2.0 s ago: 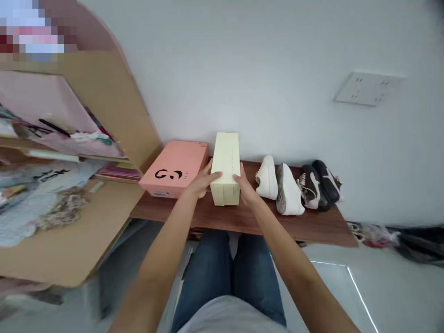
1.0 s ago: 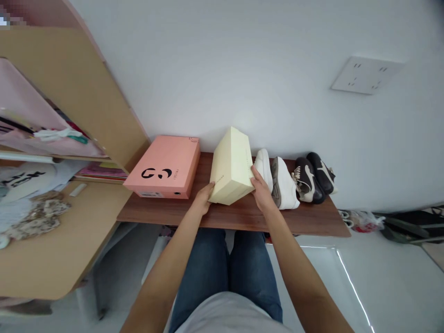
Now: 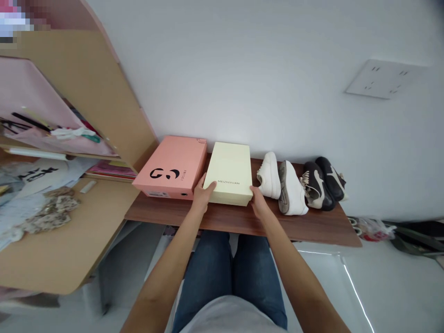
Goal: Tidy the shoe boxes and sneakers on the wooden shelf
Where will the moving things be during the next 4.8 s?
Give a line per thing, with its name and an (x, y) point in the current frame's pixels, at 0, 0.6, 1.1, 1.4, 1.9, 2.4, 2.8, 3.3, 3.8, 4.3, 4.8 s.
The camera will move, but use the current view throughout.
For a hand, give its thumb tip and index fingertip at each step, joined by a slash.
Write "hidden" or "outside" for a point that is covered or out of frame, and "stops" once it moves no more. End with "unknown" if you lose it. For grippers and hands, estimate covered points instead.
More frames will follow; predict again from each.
white sneaker: (291, 189) (291, 189) (291, 189) (291, 189) (291, 189) (298, 184) (290, 176) (284, 175) stops
left hand: (215, 182)/(206, 174) (215, 182)/(206, 174) (212, 181)/(203, 175) (247, 202)/(234, 181) (270, 192)/(260, 182) (282, 190)/(273, 178) (276, 193)/(275, 180) (271, 196)/(273, 184) (270, 197)/(273, 186) (308, 200)/(305, 191) (326, 204)/(320, 200)
right hand: (251, 188)/(243, 187) (249, 186)/(242, 187) (247, 183)/(244, 179) (282, 195)/(278, 186) (299, 211)/(302, 201) (300, 201)/(298, 191) (289, 195)/(290, 186) (283, 194)/(283, 186) (281, 194)/(280, 187) (318, 180)/(319, 175) (334, 190)/(333, 191)

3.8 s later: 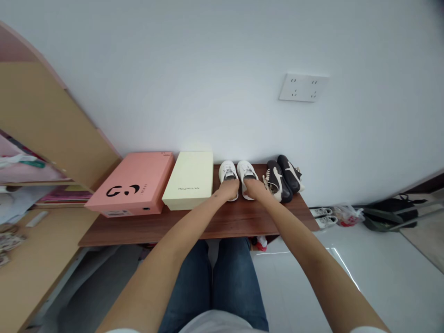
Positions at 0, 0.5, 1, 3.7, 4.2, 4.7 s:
pink shoe box: (132, 183) (132, 183) (132, 183) (132, 183) (132, 182) (116, 180)
black sneaker with cream stripe: (277, 181) (277, 181) (275, 178) (269, 177) stops
left hand: (235, 198)/(238, 188) (266, 195)/(264, 188) (285, 197)/(281, 194) unknown
right hand: (246, 194)/(245, 188) (273, 176)/(275, 172) (291, 183)/(293, 184) (201, 270)/(197, 263) (144, 200)/(154, 200) (136, 218)/(136, 222)

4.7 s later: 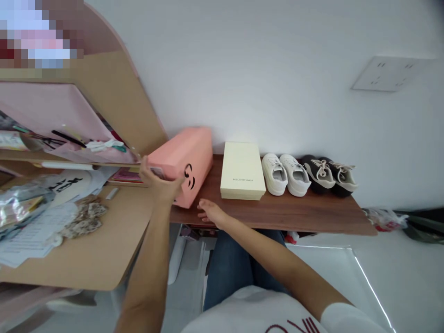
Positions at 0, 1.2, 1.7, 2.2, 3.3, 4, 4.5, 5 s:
pink shoe box: (182, 165) (195, 167) stops
white sneaker: (274, 174) (274, 174) (274, 174) (274, 174) (281, 170) stops
white sneaker: (295, 175) (295, 175) (295, 175) (295, 175) (303, 178) stops
black sneaker with cream stripe: (341, 178) (341, 178) (341, 178) (341, 178) (341, 178) (339, 170) (343, 168) (339, 170)
left hand: (185, 174)/(151, 155) (232, 186)/(222, 191) (262, 202)/(263, 189) (232, 188)/(224, 185) (271, 176)/(275, 178) (343, 183)/(337, 176) (326, 174)/(325, 175) unknown
right hand: (199, 199)/(196, 203) (257, 177)/(259, 170) (270, 184)/(256, 184) (264, 184)/(259, 180) (317, 188)/(311, 188) (338, 182)/(344, 180) (356, 177)/(360, 179) (358, 190)/(370, 188)

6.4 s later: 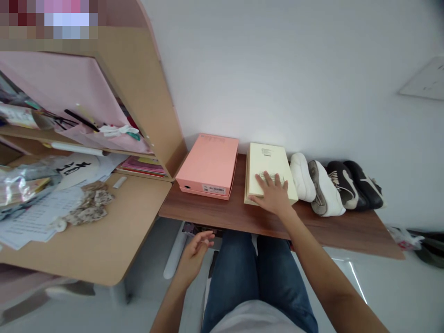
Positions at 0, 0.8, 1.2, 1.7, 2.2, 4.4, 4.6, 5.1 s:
pink shoe box: (208, 166) (208, 166) (208, 166) (208, 165) (208, 165) (224, 161) (223, 162) (207, 154)
left hand: (209, 240)/(212, 236) (174, 192)/(174, 187) (176, 161)/(180, 162) (182, 159)/(191, 162) (186, 159)/(193, 165) (203, 175)/(207, 178) (200, 177)/(203, 178) (184, 163)/(184, 159)
right hand: (249, 199)/(257, 177) (233, 200)/(233, 190) (226, 173)/(240, 170) (227, 167)/(240, 172) (227, 171)/(236, 173) (242, 168)/(247, 158) (243, 171)/(246, 160) (227, 170)/(227, 164)

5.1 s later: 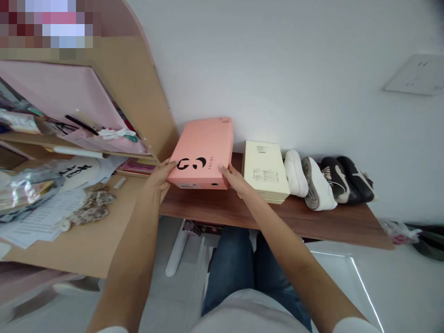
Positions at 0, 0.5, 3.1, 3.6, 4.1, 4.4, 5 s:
pale yellow shoe box: (266, 171) (266, 171) (260, 166) (255, 165) (256, 167) (257, 168) (263, 168)
pink shoe box: (202, 154) (202, 159) (201, 163) stops
left hand: (180, 163)/(181, 159) (183, 167)/(182, 160) (245, 170)/(244, 170) (251, 168)/(249, 164) (256, 172)/(253, 164) (257, 173)/(253, 163) (242, 179)/(244, 185)
right hand: (220, 167)/(221, 162) (217, 174)/(217, 169) (281, 175)/(280, 169) (271, 173)/(267, 166) (267, 174)/(265, 164) (268, 176)/(264, 165) (284, 178)/(281, 165)

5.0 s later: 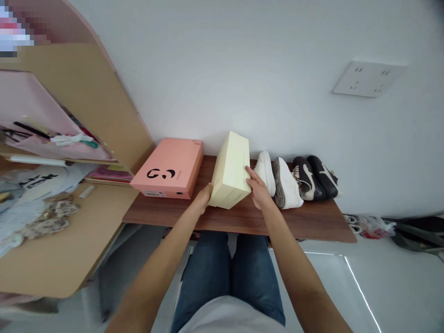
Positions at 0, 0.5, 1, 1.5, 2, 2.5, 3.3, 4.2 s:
pale yellow shoe box: (231, 170) (229, 168) (224, 170) stops
left hand: (212, 182)/(216, 188) (207, 178)/(209, 179) (204, 176)/(203, 174) (203, 180)/(202, 179) (204, 183)/(201, 180) (203, 181)/(201, 178) (262, 200)/(254, 184) (275, 193)/(268, 182)
right hand: (247, 179)/(247, 167) (249, 176)/(249, 169) (241, 187)/(238, 179) (239, 189)/(236, 180) (238, 190)/(236, 182) (237, 189)/(236, 182) (308, 208)/(310, 201) (287, 203)/(292, 194)

